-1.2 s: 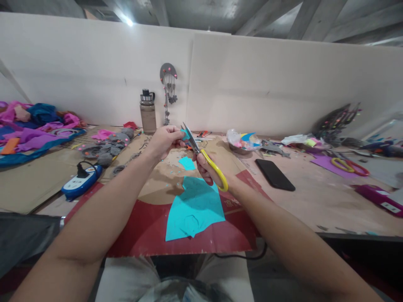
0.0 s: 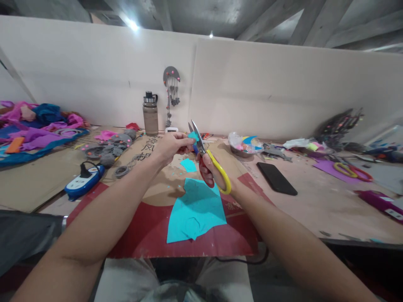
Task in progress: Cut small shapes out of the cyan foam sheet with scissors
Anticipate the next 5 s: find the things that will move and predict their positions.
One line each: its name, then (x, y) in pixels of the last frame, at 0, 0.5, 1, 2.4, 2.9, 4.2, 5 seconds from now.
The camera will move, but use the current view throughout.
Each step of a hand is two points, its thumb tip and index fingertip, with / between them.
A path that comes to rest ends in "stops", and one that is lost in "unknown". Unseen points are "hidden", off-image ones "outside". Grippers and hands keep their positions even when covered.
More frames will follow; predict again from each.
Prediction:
left hand: (201, 140)/(191, 145) (201, 141)/(193, 147) (195, 139)/(186, 139) (187, 141)/(181, 141) (187, 141)/(182, 141) (196, 139)/(186, 142) (198, 141)/(190, 145)

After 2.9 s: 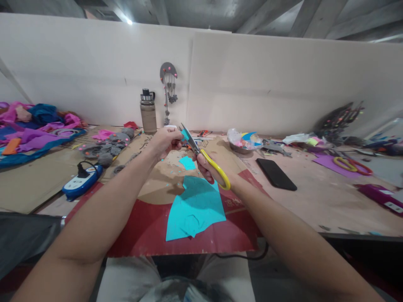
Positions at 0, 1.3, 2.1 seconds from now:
left hand: (185, 139)/(179, 139) (193, 136)/(183, 139) (196, 138)/(188, 142)

